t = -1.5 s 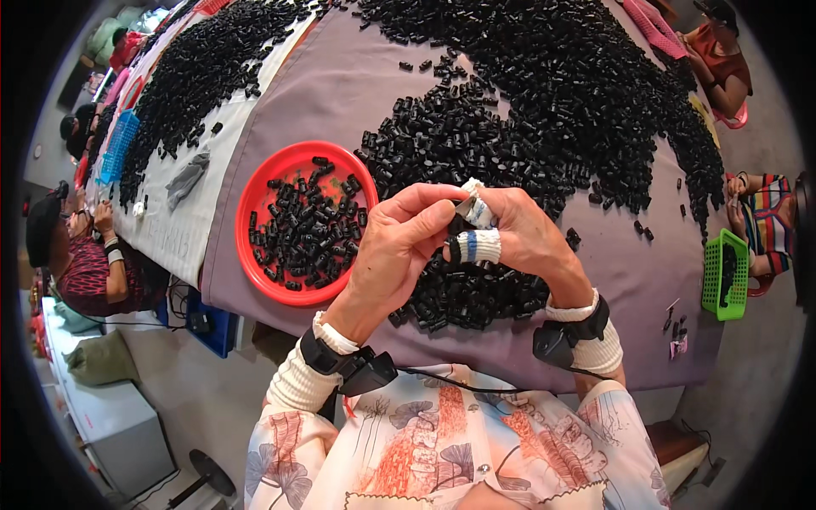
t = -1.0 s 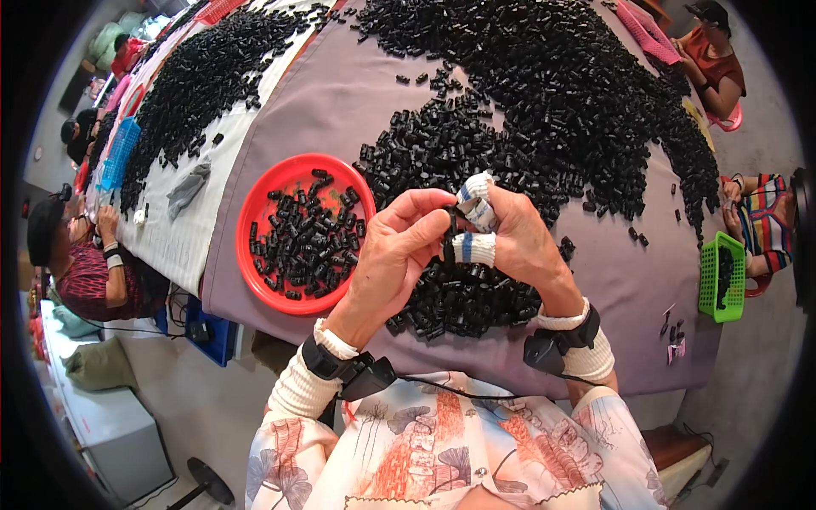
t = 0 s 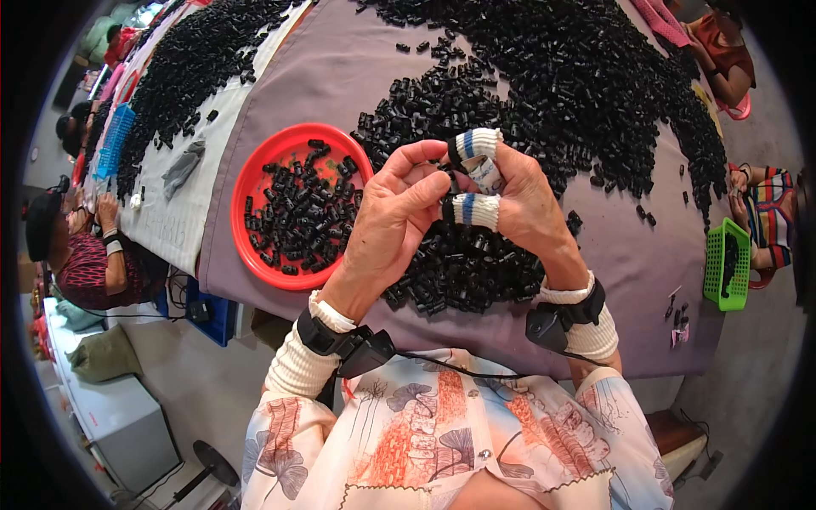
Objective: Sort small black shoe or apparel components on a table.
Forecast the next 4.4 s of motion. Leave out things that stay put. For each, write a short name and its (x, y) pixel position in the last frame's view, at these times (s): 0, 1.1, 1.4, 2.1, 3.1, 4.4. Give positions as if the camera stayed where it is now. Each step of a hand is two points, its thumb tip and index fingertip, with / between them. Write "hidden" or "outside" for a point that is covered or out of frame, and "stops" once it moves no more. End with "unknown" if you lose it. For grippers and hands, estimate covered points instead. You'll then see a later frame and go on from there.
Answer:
small cloth-wrapped trimming blade: (476, 170) (491, 170) (492, 176) (503, 174) (534, 154) (473, 165)
left hand: (442, 172)/(443, 147) (428, 180)/(442, 157) (444, 182)/(449, 157) (445, 187)/(456, 162) (302, 181)/(300, 167) (423, 177)/(443, 165)
right hand: (451, 204)/(456, 161) (457, 213)/(466, 168) (463, 212)/(466, 165) (466, 209)/(470, 164) (515, 169)/(507, 168) (460, 199)/(463, 171)

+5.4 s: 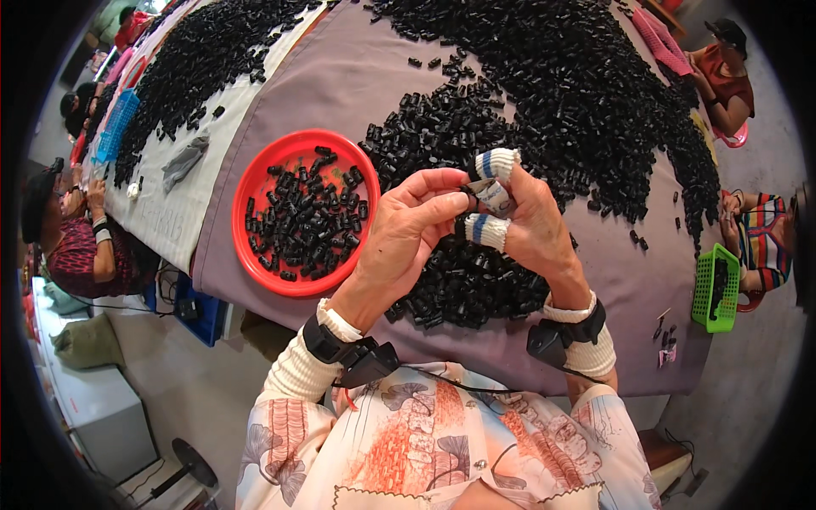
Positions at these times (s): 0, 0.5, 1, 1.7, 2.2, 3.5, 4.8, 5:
small cloth-wrapped trimming blade: (482, 187) (494, 188) (489, 183) (474, 201) (473, 209) (489, 193) (483, 196) (480, 199)
small black plastic cord lock: (468, 201) (471, 201) (459, 202) (465, 213) (464, 223) (468, 203) (468, 210) (467, 215)
right hand: (465, 222)/(477, 180) (469, 222)/(483, 181) (469, 223)/(483, 190) (461, 239)/(475, 216) (462, 241)/(476, 223) (467, 232)/(480, 199) (463, 236)/(477, 205) (463, 243)/(476, 215)

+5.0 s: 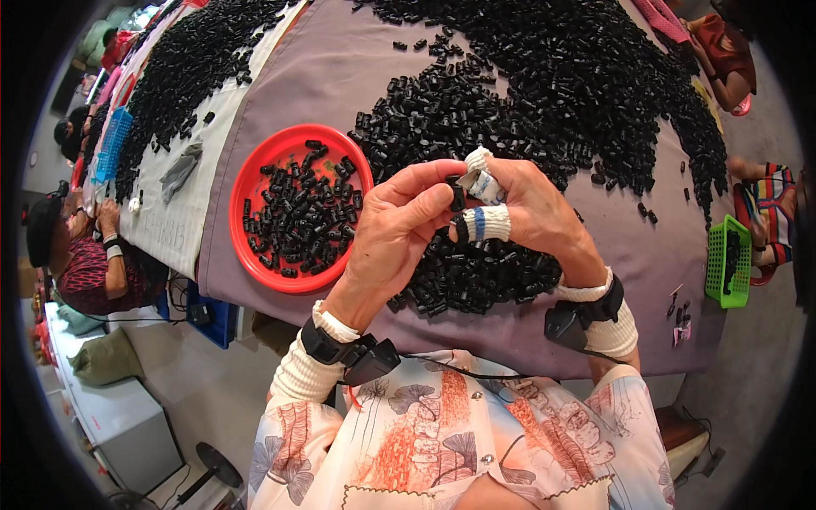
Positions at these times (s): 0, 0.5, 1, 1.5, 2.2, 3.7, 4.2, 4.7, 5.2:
small cloth-wrapped trimming blade: (469, 180) (466, 186) (460, 198) (465, 184) (467, 185) (463, 183) (462, 189) (452, 180) (419, 179)
small black plastic cord lock: (456, 198) (457, 204) (451, 214) (455, 201) (456, 200) (453, 202) (452, 207) (426, 190) (406, 197)
left hand: (443, 187)/(456, 163) (442, 188)/(456, 168) (442, 192)/(455, 174) (439, 187)/(455, 169) (440, 188)/(456, 169) (438, 184)/(454, 166) (439, 187)/(453, 170) (402, 179)/(426, 160) (382, 185)/(404, 166)
right hand: (454, 227)/(468, 197) (455, 230)/(474, 202) (454, 226)/(465, 209) (453, 232)/(469, 205) (456, 230)/(472, 204) (455, 225)/(469, 200) (453, 230)/(476, 205) (437, 226)/(452, 203) (409, 231)/(435, 200)

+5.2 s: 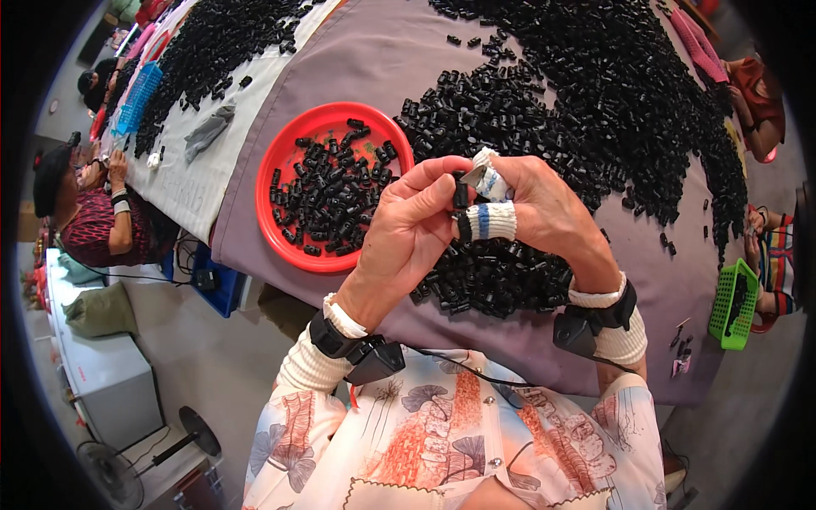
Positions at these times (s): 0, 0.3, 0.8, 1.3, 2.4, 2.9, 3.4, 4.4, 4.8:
small cloth-wrapped trimming blade: (474, 176) (472, 180) (473, 189) (490, 175) (532, 173) (536, 181) (568, 175) (576, 186) (559, 162)
small black plastic cord lock: (460, 191) (462, 197) (464, 205) (469, 190) (367, 182) (395, 186) (341, 184) hidden hidden
left hand: (439, 175)/(462, 160) (444, 174)/(465, 160) (449, 180)/(464, 166) (461, 186)/(473, 166) (348, 178)/(363, 157) (378, 183)/(394, 159) (330, 178)/(340, 159) (513, 209)/(519, 201) (475, 176)/(492, 174)
right hand: (459, 226)/(485, 199) (459, 226)/(487, 202) (463, 225)/(483, 207) (472, 223)/(485, 204) (512, 202)/(529, 196) (518, 213)/(521, 195) (549, 199)/(563, 199) (556, 203)/(569, 209) (523, 191)/(528, 171)

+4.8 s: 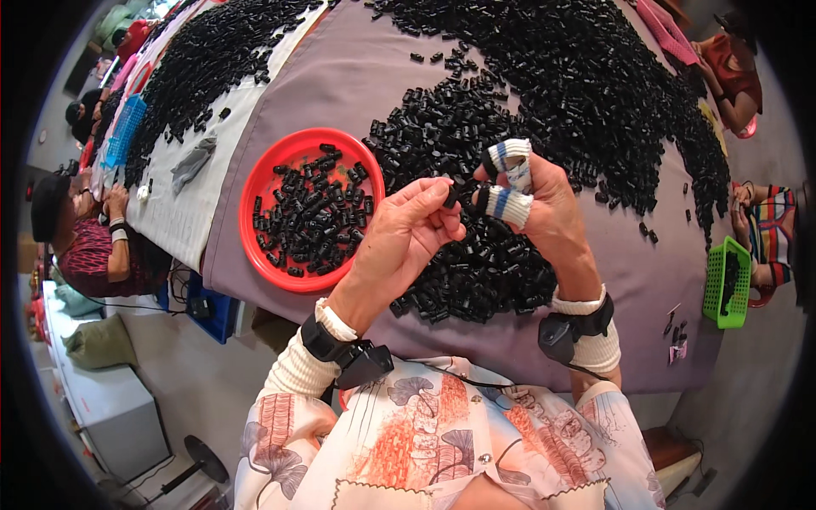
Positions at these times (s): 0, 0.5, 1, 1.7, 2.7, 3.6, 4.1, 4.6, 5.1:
small cloth-wrapped trimming blade: (514, 164) (487, 158) (462, 189) (461, 198) (471, 197) (474, 191) (470, 197) stops
small black plastic cord lock: (451, 195) (439, 200) (447, 202) (452, 213) (461, 213) (460, 206) (461, 212) stops
left hand: (434, 188)/(451, 184) (418, 193)/(440, 180) (427, 190)/(449, 174) (435, 194)/(453, 181) (444, 198)/(459, 185) (445, 195)/(458, 180) (445, 198)/(460, 185) stops
right hand: (481, 196)/(485, 177) (456, 191)/(462, 179) (446, 234)/(463, 210) (449, 237)/(468, 216) (455, 240)/(472, 219) (455, 232)/(467, 218) (455, 242)/(470, 221) stops

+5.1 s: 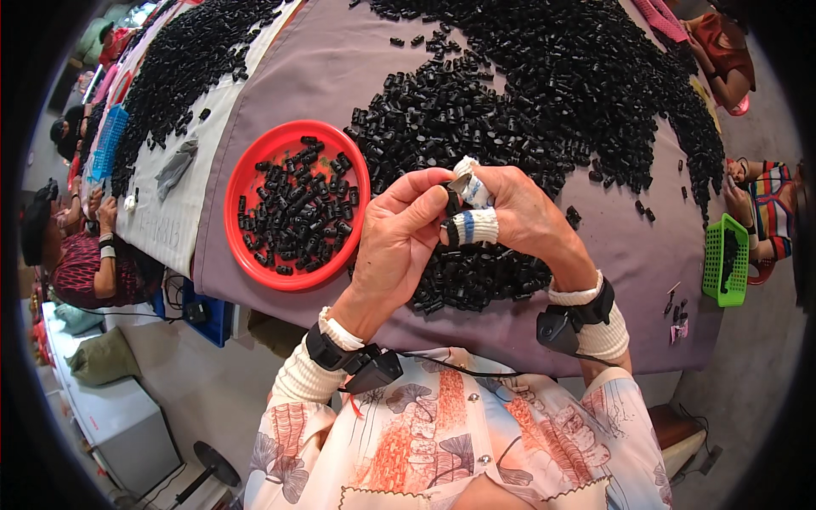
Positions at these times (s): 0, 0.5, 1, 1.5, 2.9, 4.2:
small cloth-wrapped trimming blade: (460, 182) (464, 182) (463, 192) (451, 178) (540, 160) (453, 147)
small black plastic cord lock: (451, 203) (454, 199) (455, 209) (433, 195) hidden hidden
left hand: (435, 189)/(447, 173) (435, 188)/(447, 172) (438, 189)/(449, 173) (420, 189)/(431, 169) (448, 205)/(439, 191) (404, 202)/(402, 180)
right hand: (447, 229)/(464, 207) (448, 227)/(464, 208) (447, 233)/(464, 210) (439, 220)/(452, 203) (533, 175)/(537, 184) (430, 181)/(431, 175)

